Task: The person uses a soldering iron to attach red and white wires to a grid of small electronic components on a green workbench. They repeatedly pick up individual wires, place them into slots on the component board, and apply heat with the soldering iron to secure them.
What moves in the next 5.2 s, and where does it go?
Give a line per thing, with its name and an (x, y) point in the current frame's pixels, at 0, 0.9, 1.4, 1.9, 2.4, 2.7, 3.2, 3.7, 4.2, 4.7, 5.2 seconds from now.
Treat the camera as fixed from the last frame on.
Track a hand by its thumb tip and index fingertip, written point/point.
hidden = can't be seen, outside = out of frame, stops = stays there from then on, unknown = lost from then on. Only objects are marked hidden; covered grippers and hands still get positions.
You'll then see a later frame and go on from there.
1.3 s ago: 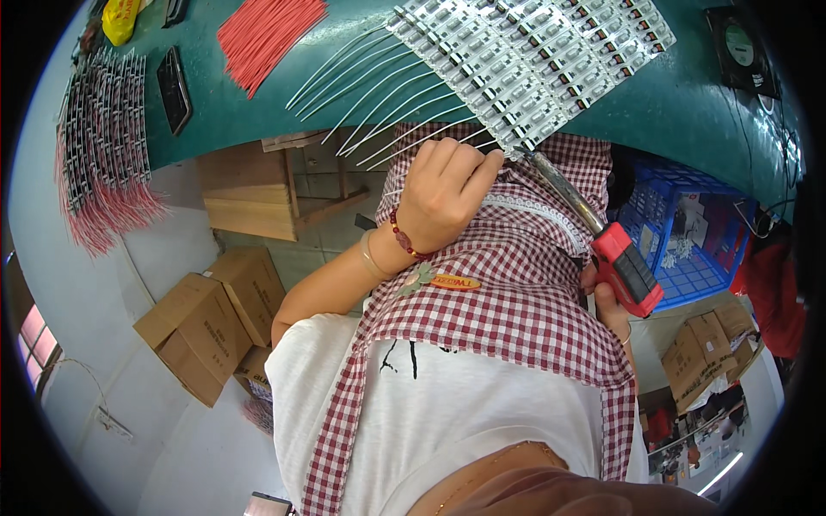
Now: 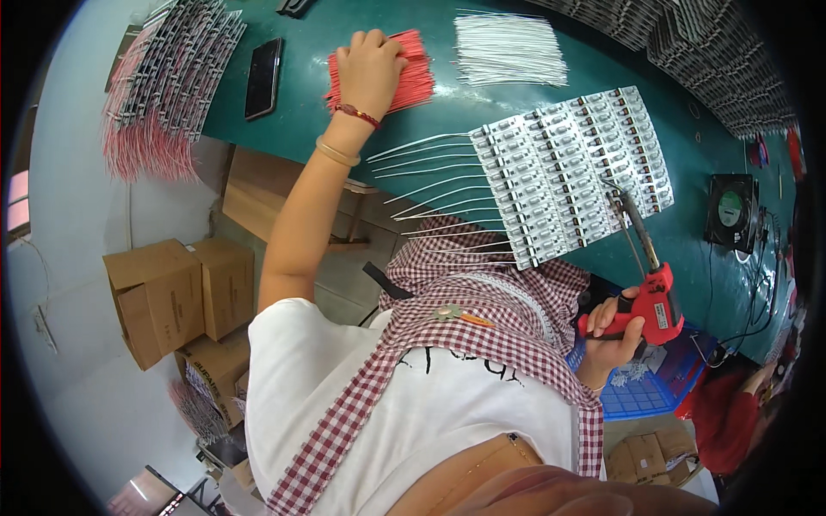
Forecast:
red and black soldering gun: (656, 286) (657, 284) (641, 266) (580, 231) (576, 235) (583, 238) (578, 242) (589, 245) (581, 256) (586, 265) (586, 272)
small bunch of red wires: hidden (402, 71) (415, 140) (431, 166) (435, 165) (435, 164) (436, 163) (438, 161) (440, 173) (441, 175) (446, 184)
left hand: (402, 58)/(400, 53) (402, 69)/(416, 55) (442, 137)/(449, 126) (455, 171)/(477, 149) (459, 172)/(481, 149) (461, 172)/(482, 149) (463, 170)/(484, 149) (466, 170)/(482, 151) (466, 184)/(488, 162) (467, 182)/(488, 163) (471, 193)/(494, 174)
right hand: (645, 323)/(628, 290) (647, 321)/(626, 287) (636, 312)/(614, 277) (566, 270)/(562, 254) (557, 273)/(558, 263) (561, 274)/(564, 259) (554, 281)/(564, 266) (564, 285)/(570, 264) (561, 293)/(561, 281) (557, 302)/(560, 291) (560, 311)/(557, 302)

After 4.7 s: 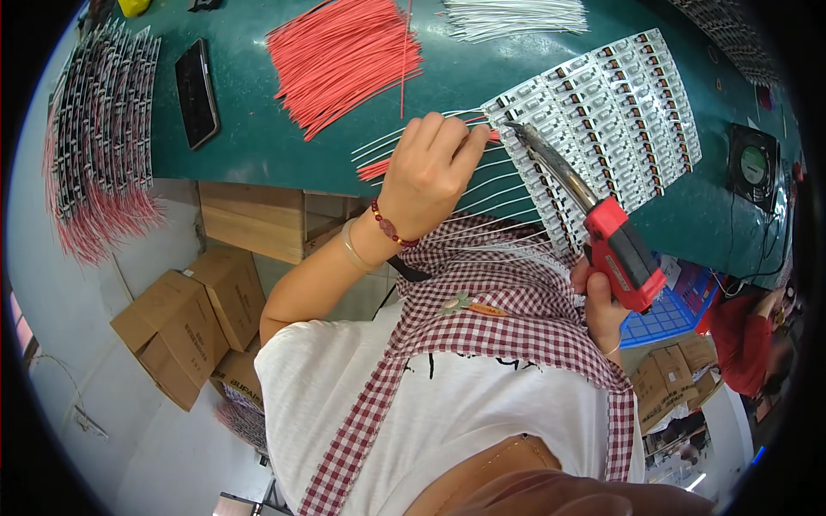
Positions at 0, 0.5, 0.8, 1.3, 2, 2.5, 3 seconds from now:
red and black soldering gun: (608, 226) (609, 234) (600, 232) (609, 236) (607, 233) (612, 234) (623, 241)
left hand: (462, 153)/(484, 128) (469, 166)/(493, 141) (467, 162)/(492, 138) (471, 159)/(491, 138) (469, 159)/(489, 140) stops
right hand: (583, 271)/(582, 255) (587, 282)/(581, 268) (574, 279)/(574, 261) (581, 284)/(581, 259) (582, 279)/(589, 243) (590, 281)/(586, 252) (605, 291)/(596, 246)

